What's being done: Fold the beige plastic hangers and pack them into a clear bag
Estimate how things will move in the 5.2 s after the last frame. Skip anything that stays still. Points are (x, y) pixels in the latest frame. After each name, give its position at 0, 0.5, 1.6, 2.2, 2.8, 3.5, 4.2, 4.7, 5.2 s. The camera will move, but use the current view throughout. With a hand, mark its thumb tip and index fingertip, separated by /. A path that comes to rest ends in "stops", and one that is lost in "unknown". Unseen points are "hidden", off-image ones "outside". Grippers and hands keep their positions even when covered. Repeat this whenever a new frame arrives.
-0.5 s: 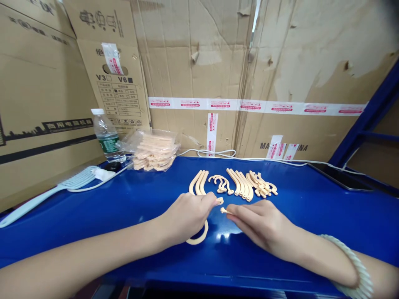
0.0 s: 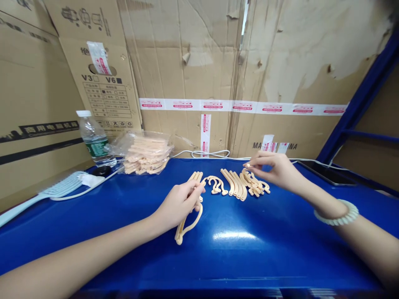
beige plastic hanger arm: (185, 216) (196, 213) (203, 201) (195, 195) (181, 187) (188, 187) (192, 167) stops
beige plastic hanger hook: (196, 218) (211, 208) (228, 217) (231, 223) (221, 185) (220, 181) stops
beige plastic hanger arm: (252, 172) (253, 181) hidden hidden hidden hidden hidden hidden hidden
left hand: (204, 185)/(206, 195) (204, 181)/(200, 189) (218, 220)/(215, 219) (206, 221)/(204, 234) (184, 195)/(183, 202) (189, 205)/(202, 192) (198, 205)/(202, 199) (203, 178)/(205, 172) (220, 186)/(220, 186)
right hand: (248, 168)/(245, 171) (254, 179)/(250, 185) (220, 226)/(226, 226) (217, 229)/(223, 239) (225, 191)/(221, 192) (251, 187)/(241, 176) (234, 194)/(230, 193) (239, 176)/(236, 168) (242, 174)/(241, 169)

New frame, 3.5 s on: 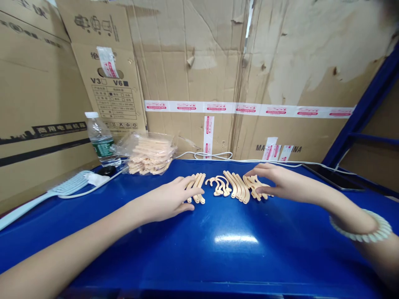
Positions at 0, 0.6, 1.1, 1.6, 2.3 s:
beige plastic hanger arm: (190, 188) (193, 167) stops
left hand: (191, 206)/(204, 193) (200, 206)/(204, 200) (205, 179)/(207, 174) (222, 188)/(222, 188) (207, 174)/(212, 171)
right hand: (253, 190)/(244, 178) (236, 196)/(232, 195) (242, 178)/(238, 170) (245, 176)/(243, 171) unknown

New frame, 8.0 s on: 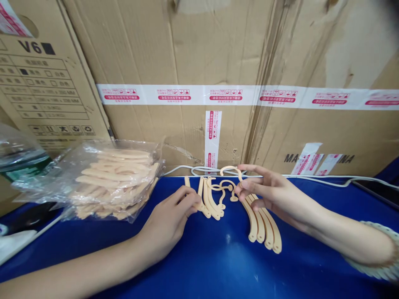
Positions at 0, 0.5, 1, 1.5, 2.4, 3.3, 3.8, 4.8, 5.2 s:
beige plastic hanger arm: (192, 198) (197, 203) (191, 213) (193, 224) (195, 228) (192, 239) (195, 217) (179, 199) (176, 202)
beige plastic hanger hook: (235, 172) (245, 196) (238, 207) (236, 209) (244, 213) (235, 211) (233, 208) (217, 191) (216, 191)
beige plastic hanger arm: (251, 218) hidden hidden hidden hidden hidden hidden (254, 216) (242, 175)
left hand: (192, 204)/(199, 211) (206, 213)/(202, 197) (212, 225)/(200, 229) (214, 230)/(204, 243) (217, 238)/(204, 243) (214, 241)/(204, 259) (214, 223)/(204, 211) (211, 214)/(209, 209) (212, 217)/(206, 209)
right hand: (237, 182)/(237, 168) (228, 218)/(230, 218) (225, 228)/(227, 230) (224, 230)/(229, 233) (223, 238)/(237, 239) (223, 240)/(230, 237) (218, 231)/(224, 233) (251, 223)/(252, 228) (251, 175)/(249, 178)

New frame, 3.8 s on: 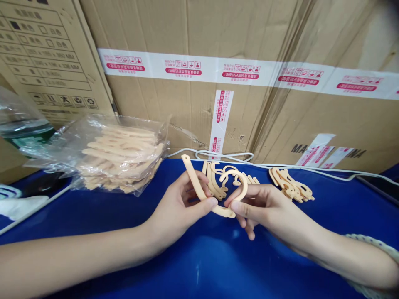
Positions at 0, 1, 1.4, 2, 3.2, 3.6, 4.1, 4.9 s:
beige plastic hanger arm: (201, 193) (186, 176) (182, 179) (183, 181) (190, 192) (193, 189) (185, 255) (197, 253)
beige plastic hanger hook: (240, 187) (224, 172) (222, 171) (222, 173) (214, 194) (220, 180) (238, 227) (227, 209)
beige plastic hanger arm: hidden (258, 198) (252, 156) (241, 159) (259, 207) (256, 202) (273, 272) (267, 252)
left hand: (219, 200)/(209, 189) (216, 192)/(214, 188) (218, 195)/(212, 187) (220, 203)/(221, 195) (224, 222)/(217, 214) (223, 209)/(212, 201) (179, 247)/(170, 243) (161, 253)/(176, 261)
right hand: (225, 206)/(228, 210) (254, 204)/(254, 208) (264, 155)/(258, 160) (240, 185)/(235, 176) (224, 229)/(229, 221) (240, 214)/(244, 200) (293, 268)/(290, 255) (291, 252)/(298, 260)

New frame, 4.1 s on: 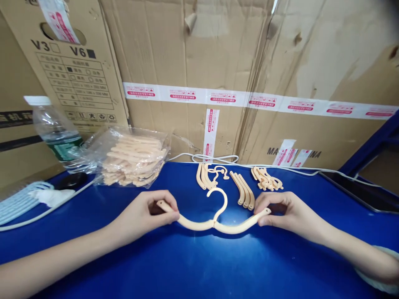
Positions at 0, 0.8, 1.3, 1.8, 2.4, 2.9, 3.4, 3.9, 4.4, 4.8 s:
beige plastic hanger arm: (185, 222) (193, 220) (195, 218) (203, 221) (199, 220) (195, 223) (193, 224) (192, 223) stops
beige plastic hanger hook: (221, 202) (215, 196) stops
beige plastic hanger arm: (243, 227) (242, 217) (243, 215) (253, 220) (252, 219) (251, 224) (250, 230) (247, 228) stops
left hand: (181, 216)/(174, 215) (169, 219)/(179, 225) (168, 220)/(179, 223) (171, 223)/(184, 228) (168, 221)/(176, 224) (167, 226)/(175, 229) (171, 231)/(177, 227) (169, 220)/(169, 224) (168, 215)/(169, 220) (167, 217)/(168, 222)
right hand: (256, 223)/(256, 219) (260, 221)/(264, 226) (262, 220)/(268, 224) (266, 223)/(270, 225) (263, 220)/(270, 227) (265, 226)/(267, 226) (266, 229)/(266, 229) (267, 228)/(267, 229) stops

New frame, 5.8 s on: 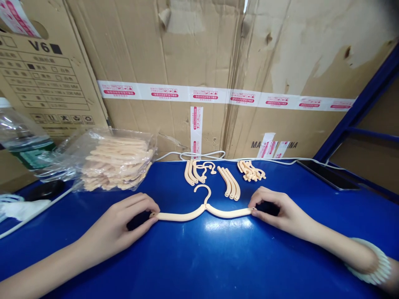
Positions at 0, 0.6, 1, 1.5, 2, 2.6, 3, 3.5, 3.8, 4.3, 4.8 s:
beige plastic hanger arm: (230, 214) (229, 214) (216, 212) stops
beige plastic hanger hook: (211, 166) (211, 166) (211, 166) (212, 167) (210, 164) (224, 180) (234, 187) (232, 198) (230, 197) (231, 196) (225, 205)
beige plastic hanger arm: (187, 174) (187, 174) (187, 174) (187, 174) (185, 174) (179, 170) (183, 190) (173, 207) (174, 207) (172, 198) (177, 230)
left hand: (154, 216)/(159, 217) (154, 214)/(159, 216) (152, 208)/(156, 208) (178, 187)/(191, 182) (180, 182)/(189, 181) (175, 177)/(186, 179) (187, 198)/(190, 208) (181, 214)/(167, 217) (183, 209)/(182, 182) (185, 208)/(181, 180) (198, 240)/(186, 242)
right hand: (251, 211)/(251, 213) (251, 210)/(251, 210) (253, 203)/(250, 203) (217, 168)/(213, 169) (202, 165)/(205, 163) (215, 194)/(215, 200) (222, 203)/(222, 210) (214, 222)/(217, 224) (213, 223)/(217, 226) (215, 222)/(216, 225) (213, 233)/(211, 235)

